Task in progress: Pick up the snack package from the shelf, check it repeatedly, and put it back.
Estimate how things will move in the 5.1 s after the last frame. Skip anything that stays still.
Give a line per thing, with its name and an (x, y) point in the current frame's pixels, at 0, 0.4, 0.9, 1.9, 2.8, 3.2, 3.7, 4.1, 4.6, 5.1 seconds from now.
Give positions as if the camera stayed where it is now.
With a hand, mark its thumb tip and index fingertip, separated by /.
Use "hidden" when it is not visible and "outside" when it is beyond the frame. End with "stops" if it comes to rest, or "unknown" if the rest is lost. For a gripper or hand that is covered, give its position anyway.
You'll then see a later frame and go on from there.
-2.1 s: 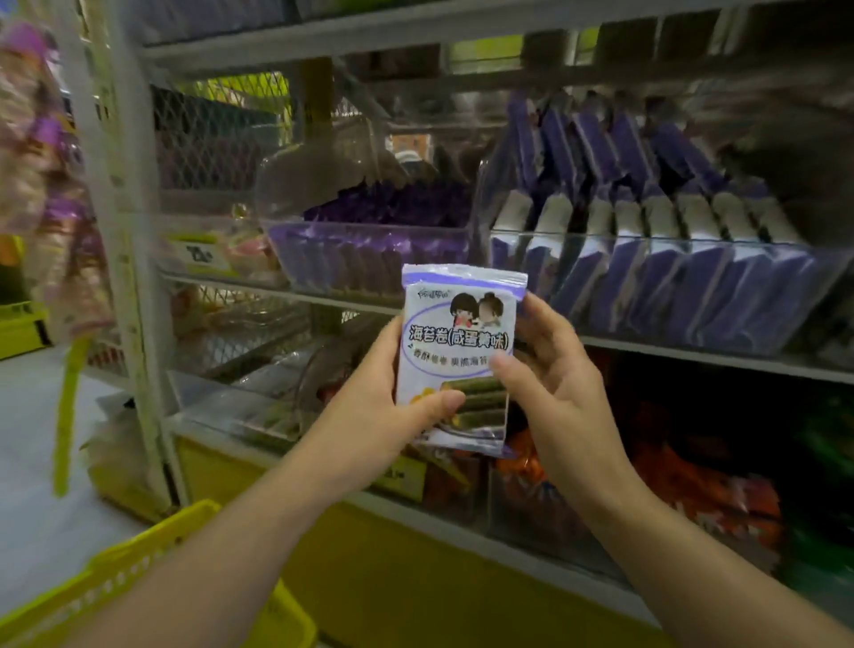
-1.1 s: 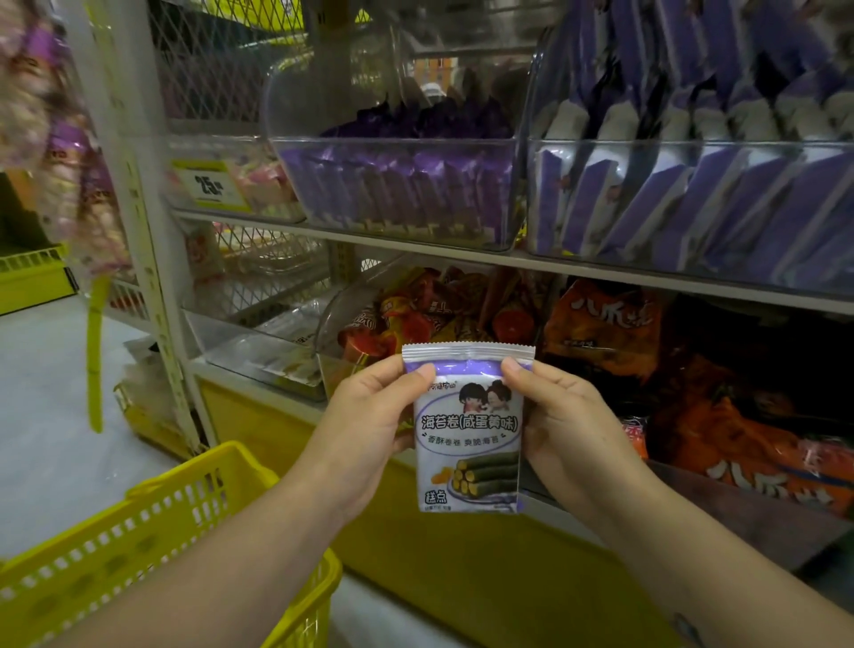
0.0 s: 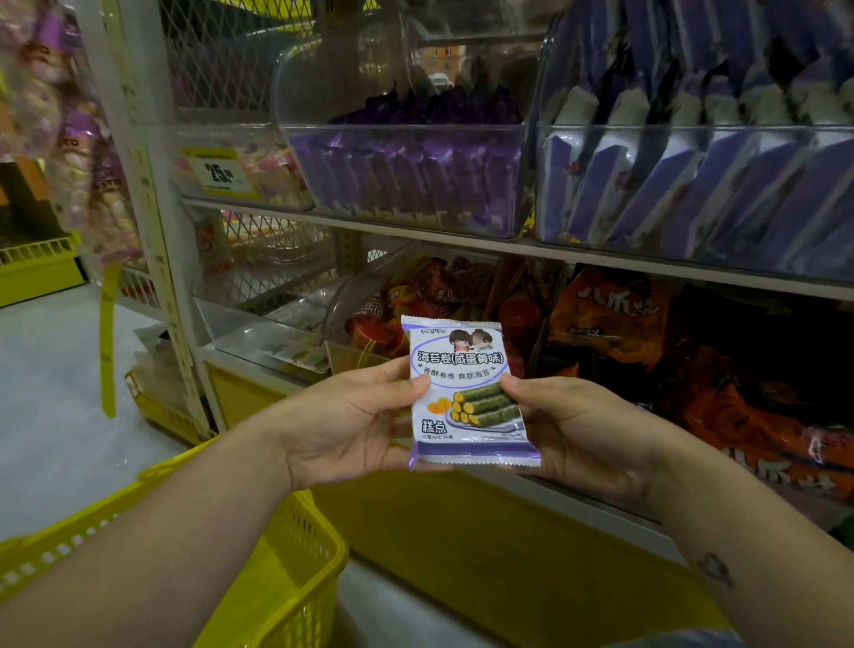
white and purple seaweed roll packet: (466, 391) (466, 368) (454, 349) (450, 376) (427, 355) (419, 341) (414, 336) (419, 324) (442, 172) outside
left hand: (434, 390)/(464, 370) (435, 378)/(425, 318) (460, 360)/(454, 306) (425, 371)/(431, 335) (392, 328)/(356, 301) (445, 380)/(419, 325) (405, 355)/(423, 344) (390, 340)/(415, 334) (456, 296)/(409, 197) outside
right hand: (497, 387)/(456, 407) (495, 371)/(460, 382) (469, 370)/(451, 322) (464, 409)/(479, 314) (502, 351)/(501, 358) (474, 362)/(468, 359) (489, 356)/(480, 360) (500, 355)/(492, 355) (544, 254)/(535, 249) (601, 87)/outside

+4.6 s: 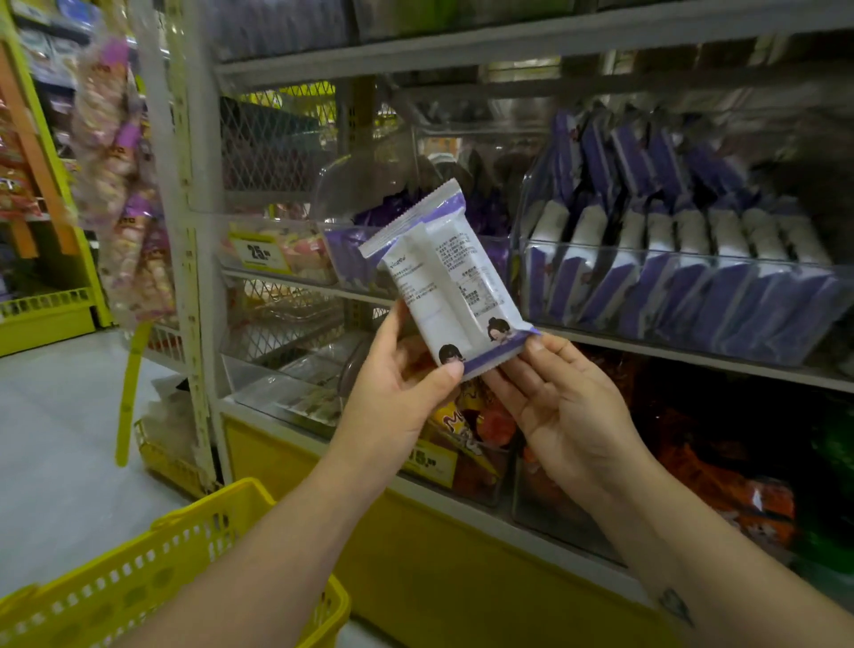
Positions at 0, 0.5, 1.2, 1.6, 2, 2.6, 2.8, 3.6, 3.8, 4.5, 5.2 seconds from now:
white and purple seaweed roll packet: (450, 283) (550, 118) (612, 179) (612, 216) (602, 224) (588, 262) (594, 265) (599, 272) stops
white and purple seaweed roll packet: (621, 270) (621, 270) (621, 270) (621, 270) (594, 309) (613, 264) (636, 223) (536, 243) (491, 314) (489, 438) (477, 457)
left hand: (459, 369)/(423, 291) (528, 141)/(520, 93) (625, 146)/(627, 149) (641, 189)/(638, 167) (620, 222)/(618, 200) (604, 227)/(588, 251) (603, 227)/(588, 251) (552, 205)/(531, 210) (497, 291)/(485, 268) (465, 383)/(483, 389) (442, 381)/(463, 393)
right hand: (524, 340)/(518, 335) (558, 233)/(561, 176) (627, 246)/(604, 246) (622, 253)/(600, 261) (627, 258)/(595, 269) (621, 187)/(614, 193) (675, 120)/(653, 138) (564, 290)/(605, 240) (515, 358)/(546, 295) (512, 386)/(491, 387) (523, 384)/(482, 400)

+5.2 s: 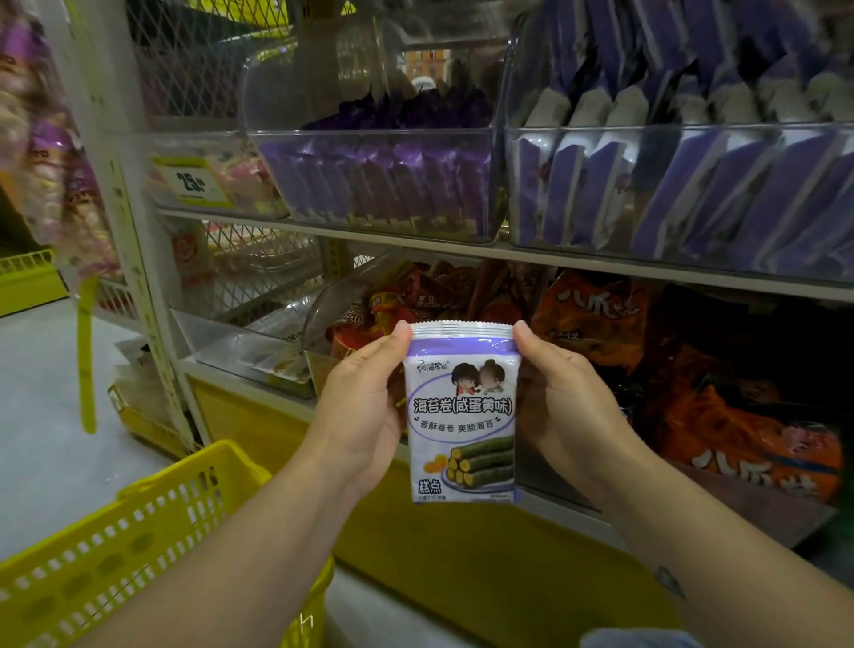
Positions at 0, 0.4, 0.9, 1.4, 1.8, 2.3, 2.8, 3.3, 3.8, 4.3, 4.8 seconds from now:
white and purple seaweed roll packet: (463, 412) (441, 387) (470, 378) (469, 375) (455, 348) (452, 376) (441, 372) (444, 353) (423, 346) (422, 339) (411, 345)
left hand: (410, 325)/(440, 340) (372, 317)/(406, 323) (429, 379)/(460, 367) (433, 385)/(453, 349) (465, 357)/(444, 302) (451, 367)/(477, 326) (442, 355)/(445, 323) (386, 354)/(396, 319) (377, 358)/(378, 320) (389, 329)/(353, 278) (435, 377)/(402, 333)
right hand: (512, 324)/(462, 347) (464, 397)/(438, 410) (493, 365)/(448, 392) (495, 361)/(450, 386) (478, 337)/(438, 320) (455, 398)/(465, 307) (432, 427)/(458, 282) (476, 383)/(488, 345) (494, 364)/(498, 329) (499, 343)/(500, 345) (472, 370)/(477, 372)

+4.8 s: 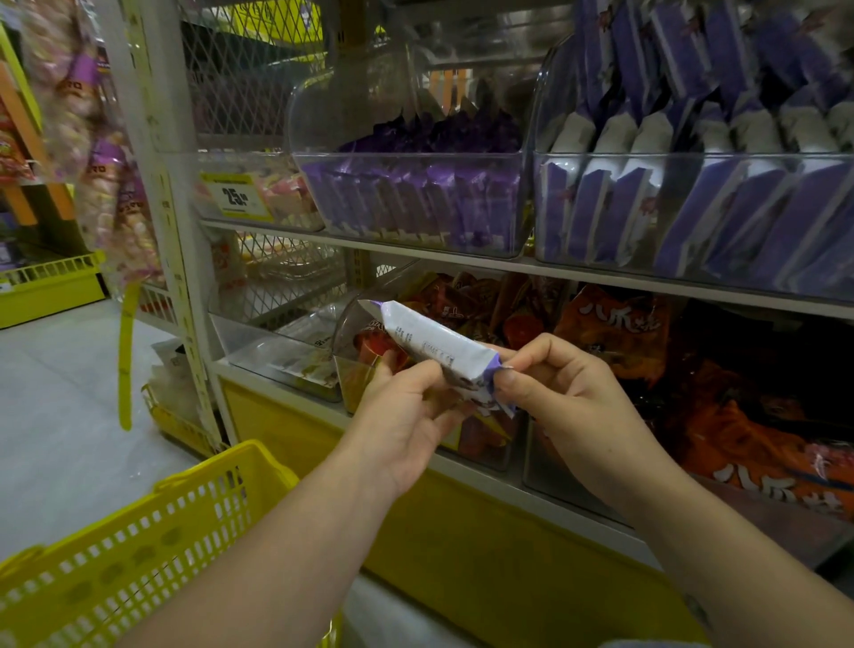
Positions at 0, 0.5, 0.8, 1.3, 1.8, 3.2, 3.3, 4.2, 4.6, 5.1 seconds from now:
white and purple seaweed roll packet: (440, 353) (448, 326) (465, 280) (580, 89) (679, 48) (686, 96) (688, 111) (695, 191) stops
white and purple seaweed roll packet: (702, 195) (702, 195) (702, 195) (702, 195) (702, 195) (801, 23) (845, 1) outside (648, 214) (599, 391)
left hand: (461, 384)/(428, 342) (437, 351)/(442, 332) (486, 328)/(432, 257) (567, 104)/(545, 28) outside (722, 126)/(714, 70) (715, 153)/(694, 92) outside/(713, 80) (597, 182)/(539, 96) (582, 329)/(593, 307)
right hand: (501, 378)/(504, 380) (529, 358)/(538, 360) (558, 327)/(560, 331) (640, 175)/(621, 122) (725, 143)/(694, 159) outside outside outside (843, 205)/(749, 223) (644, 308)/(605, 316)

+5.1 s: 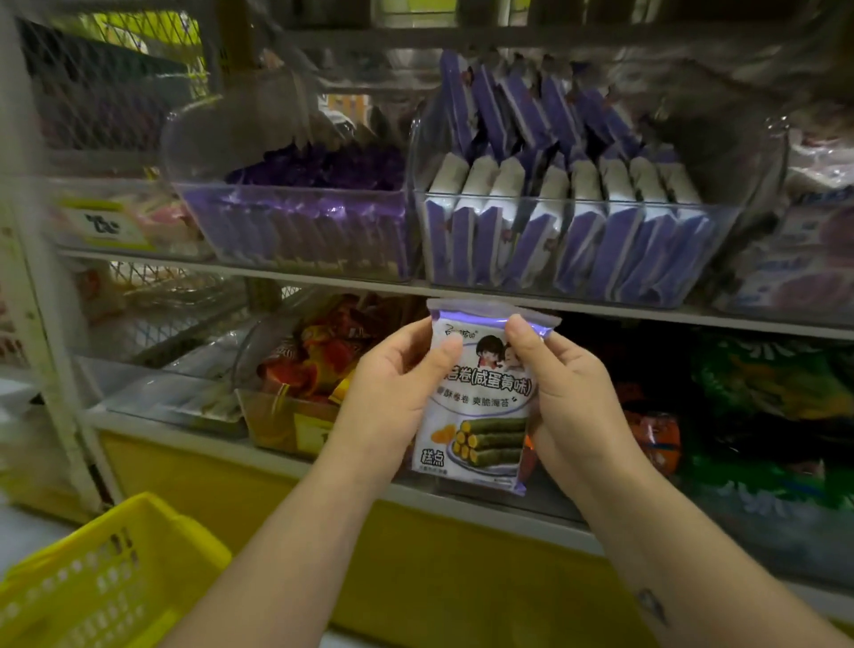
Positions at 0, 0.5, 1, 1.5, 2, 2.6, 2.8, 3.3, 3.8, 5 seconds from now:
white and purple seaweed roll packet: (480, 397) (445, 403) (437, 404) (489, 368) (475, 366) (488, 366) (490, 349) (472, 357) (480, 376) (486, 400)
left hand: (463, 345)/(472, 325) (433, 339)/(443, 352) (402, 318)/(434, 352) (443, 390)/(448, 349) (419, 344)/(405, 350) (451, 384)/(448, 315) (432, 356)/(438, 321) (407, 342)/(423, 337) (399, 350)/(415, 377) (470, 406)/(491, 323)
right hand: (508, 324)/(482, 332) (489, 336)/(447, 354) (500, 332)/(442, 356) (517, 331)/(500, 325) (533, 337)/(522, 344) (533, 336)/(520, 346) (526, 354)/(506, 333) (556, 331)/(530, 337) (555, 342)/(531, 361) (505, 326)/(484, 347)

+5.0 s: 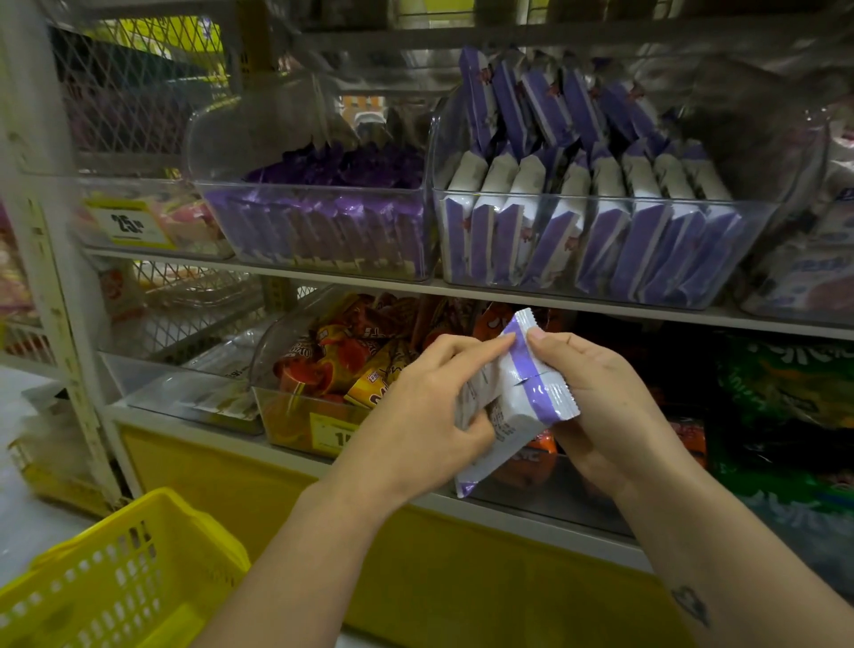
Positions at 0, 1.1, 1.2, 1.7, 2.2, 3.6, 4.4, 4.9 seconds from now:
white and purple seaweed roll packet: (511, 401) (499, 397) (500, 394) (556, 286) (526, 97) (584, 99) (584, 162) (567, 217)
left hand: (488, 408)/(510, 323) (472, 387)/(486, 322) (473, 392)/(483, 316) (513, 343)/(490, 241) (484, 40)/outside (597, 50)/(595, 41) (617, 135)/(590, 129) (586, 190)/(581, 167)
right hand: (525, 326)/(504, 347) (493, 317)/(465, 324) (498, 313)/(467, 318) (620, 203)/(598, 203) (585, 109)/(587, 96) (608, 177)/(541, 208) (619, 192)/(594, 210) (603, 215)/(574, 219)

